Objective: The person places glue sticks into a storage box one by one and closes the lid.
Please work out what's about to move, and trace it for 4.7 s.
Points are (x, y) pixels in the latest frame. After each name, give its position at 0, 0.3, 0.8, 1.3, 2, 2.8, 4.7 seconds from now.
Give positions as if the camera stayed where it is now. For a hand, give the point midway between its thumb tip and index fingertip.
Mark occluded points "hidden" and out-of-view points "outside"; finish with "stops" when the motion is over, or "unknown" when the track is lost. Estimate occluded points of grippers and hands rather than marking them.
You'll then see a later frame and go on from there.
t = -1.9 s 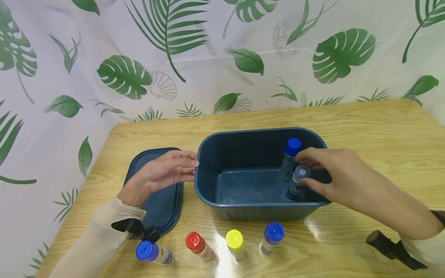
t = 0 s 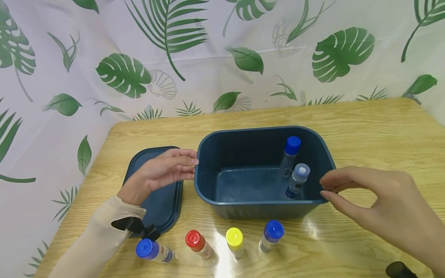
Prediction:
right hand: (323, 187) (325, 194) (307, 219) (286, 224) (277, 227) (277, 224) unknown

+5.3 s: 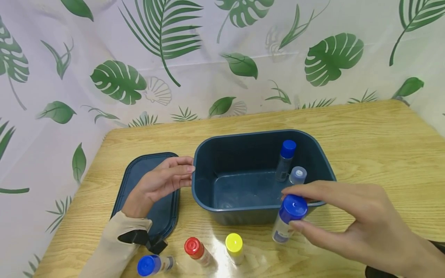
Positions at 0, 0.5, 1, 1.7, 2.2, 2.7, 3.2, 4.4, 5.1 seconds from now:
glue stick with blue cap: (289, 219) (289, 212) (294, 200) (296, 186) (290, 178) (284, 171) (276, 174) (273, 179) (270, 181)
right hand: (296, 206) (299, 199) (304, 186) (310, 174) unknown

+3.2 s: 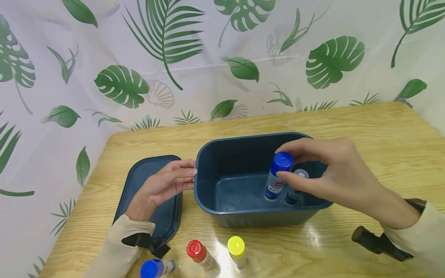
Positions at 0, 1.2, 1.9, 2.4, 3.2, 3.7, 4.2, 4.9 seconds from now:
glue stick with blue cap: (277, 177) (274, 182) (272, 184) (271, 184) (270, 187) stops
right hand: (281, 166) (275, 172) (274, 174) (272, 175) (272, 177) (272, 177) (275, 173) (331, 154)

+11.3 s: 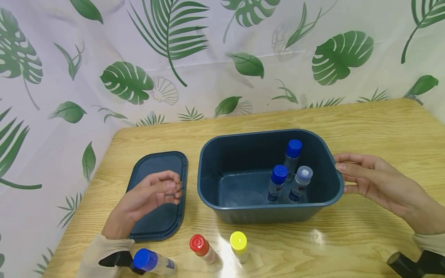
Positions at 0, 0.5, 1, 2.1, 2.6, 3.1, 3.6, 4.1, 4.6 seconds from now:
glue stick with blue cap: (155, 263) (155, 263) (155, 263) (155, 263) (155, 263) (155, 263) (154, 264) (156, 257) (156, 247)
left hand: (187, 180) (180, 187) (175, 198) (160, 229) (161, 237) (161, 247) (161, 248) (161, 241) (163, 234)

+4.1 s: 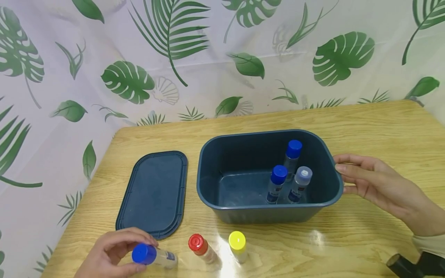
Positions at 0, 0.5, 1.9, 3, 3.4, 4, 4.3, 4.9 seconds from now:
glue stick with blue cap: (155, 256) (155, 246) (169, 188) (204, 163) (217, 163) (227, 164) (230, 166) (232, 170)
left hand: (161, 240) (162, 233) (176, 177) (207, 153) (225, 153) (234, 155) (237, 159) (243, 160)

